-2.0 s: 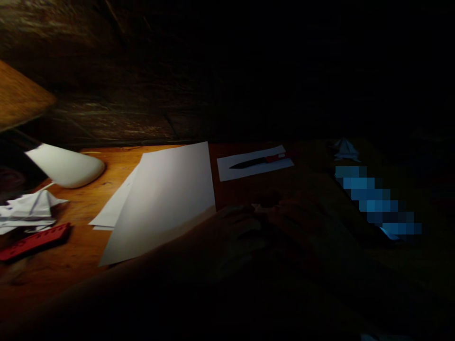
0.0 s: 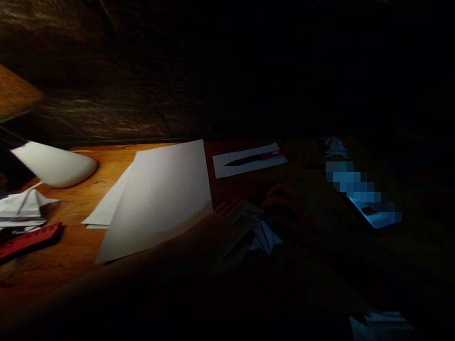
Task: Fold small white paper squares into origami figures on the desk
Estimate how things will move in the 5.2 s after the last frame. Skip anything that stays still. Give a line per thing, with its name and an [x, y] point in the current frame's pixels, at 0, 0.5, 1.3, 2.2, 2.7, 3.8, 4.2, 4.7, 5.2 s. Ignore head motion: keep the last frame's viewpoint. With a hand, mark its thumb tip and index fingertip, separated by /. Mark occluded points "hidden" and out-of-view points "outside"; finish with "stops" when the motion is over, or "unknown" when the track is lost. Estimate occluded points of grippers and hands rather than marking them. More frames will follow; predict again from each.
white paper origami figure: [262, 232] [262, 237] [241, 220] [245, 203] [251, 212] [248, 211] [249, 213] [251, 213] [246, 209]
left hand: [248, 240]/[262, 230] [247, 233]/[258, 213] [237, 204]/[230, 195] [241, 208]/[232, 201] [244, 210]/[237, 208] [237, 213]/[244, 204] [233, 213]/[243, 204] [236, 207]/[242, 203] [238, 212]/[242, 205]
right hand: [269, 216]/[263, 209] [269, 218]/[270, 219] [250, 203]/[249, 209] [251, 202]/[249, 190] [254, 197]/[244, 197] [254, 196]/[250, 198] [254, 197]/[251, 200] [252, 208]/[248, 199] [256, 211]/[248, 202]

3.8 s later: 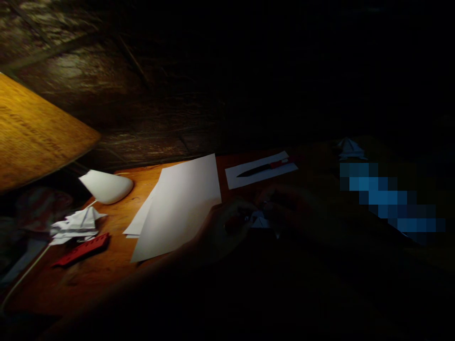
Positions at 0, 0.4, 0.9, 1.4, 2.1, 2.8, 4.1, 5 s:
left hand: [249, 222]/[256, 213] [246, 222]/[254, 213] [248, 216]/[254, 212] [250, 221]/[253, 214] [251, 220]/[257, 206] [255, 228]/[262, 222] [257, 233]/[262, 222] [255, 231]/[261, 215]
right hand: [264, 205]/[260, 207] [264, 206]/[262, 208] [263, 217]/[259, 208] [267, 220]/[259, 211] [262, 222]/[257, 213] [262, 230]/[261, 213] [260, 223]/[257, 212] [262, 226]/[256, 214]

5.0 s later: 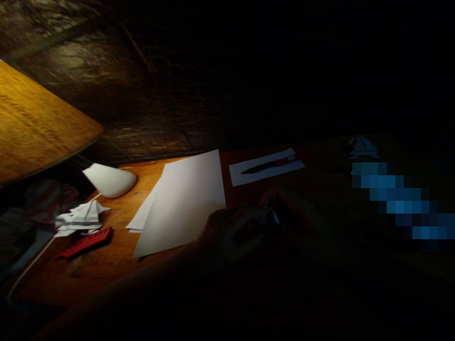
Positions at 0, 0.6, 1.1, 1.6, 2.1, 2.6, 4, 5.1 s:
white paper origami figure: [272, 219] [272, 219] [273, 222] [273, 220] [273, 221] [276, 233] [270, 219] [263, 211]
left hand: [261, 230]/[267, 213] [262, 236]/[273, 220] [262, 232]/[272, 217] [261, 229]/[273, 218] [259, 231]/[266, 228] [262, 231]/[267, 228] [264, 231]/[254, 218] [263, 226]/[262, 226]
right hand: [268, 225]/[261, 212] [267, 226]/[261, 214] [267, 226]/[260, 211] [268, 226]/[262, 212] [267, 228]/[261, 217] [270, 223]/[268, 221] [268, 218]/[262, 194] [264, 212]/[270, 212]

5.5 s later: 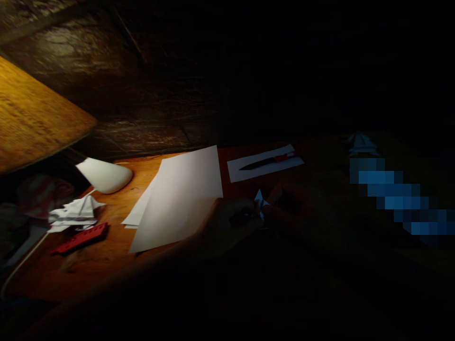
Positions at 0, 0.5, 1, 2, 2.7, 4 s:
white paper origami figure: [261, 207] [263, 207] [263, 207] [259, 225] [250, 200] [251, 206]
left hand: [261, 223]/[259, 223] [261, 224]/[259, 222] [258, 221]/[258, 224] [261, 229]/[250, 235] [251, 200]/[247, 209] [257, 206]/[249, 213]
right hand: [263, 206]/[268, 207] [264, 215]/[268, 210] [264, 214]/[268, 210] [262, 217]/[263, 219] [262, 214]/[260, 215] [265, 215]/[268, 214]

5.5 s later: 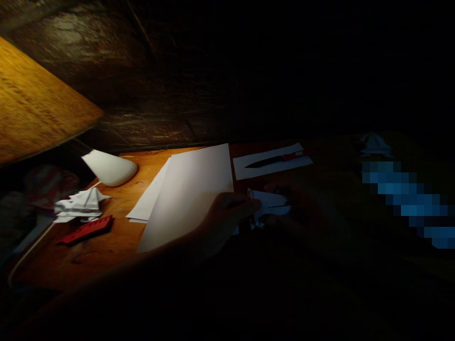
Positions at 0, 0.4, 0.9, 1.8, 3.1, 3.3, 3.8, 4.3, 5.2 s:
white paper origami figure: [267, 206] [267, 208] [274, 200] [267, 210] [265, 203] [263, 202] [268, 205] [282, 220] [273, 219]
left hand: [264, 202]/[258, 215] [266, 205]/[255, 219] [272, 221]/[265, 216] [270, 216]/[264, 224] [270, 217]/[265, 217] [265, 213]/[261, 216] [265, 208]/[263, 208] [273, 227]/[266, 203] [268, 219]/[253, 224]
right hand: [268, 218]/[266, 192] [273, 223]/[265, 199] [272, 213]/[270, 194] [268, 212]/[265, 190] [268, 215]/[269, 189] [268, 212]/[272, 211] [275, 200]/[286, 207] [278, 206]/[281, 208] [271, 213]/[277, 212]

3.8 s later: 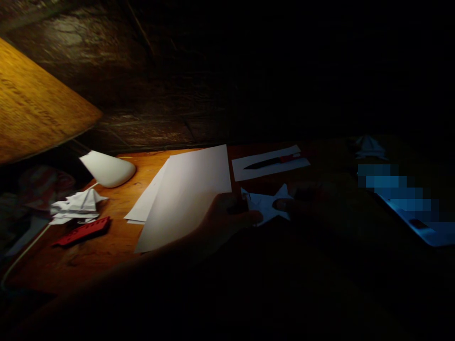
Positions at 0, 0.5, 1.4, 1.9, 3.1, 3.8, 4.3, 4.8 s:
white paper origami figure: [266, 206] [279, 220] [271, 220] [274, 225] [291, 226] [288, 228] [283, 219] [283, 218]
left hand: [263, 209]/[261, 209] [271, 228]/[264, 204] [266, 220]/[251, 225] [265, 214]/[253, 221] [277, 281]/[299, 230] [274, 287]/[293, 234] [274, 285]/[295, 232] [269, 278]/[296, 240]
right hand: [273, 201]/[284, 208] [275, 207]/[279, 208] [269, 213]/[275, 213] [272, 205]/[278, 210] [284, 193]/[271, 174] [282, 218]/[271, 187] [298, 272]/[292, 220] [298, 269]/[288, 220]

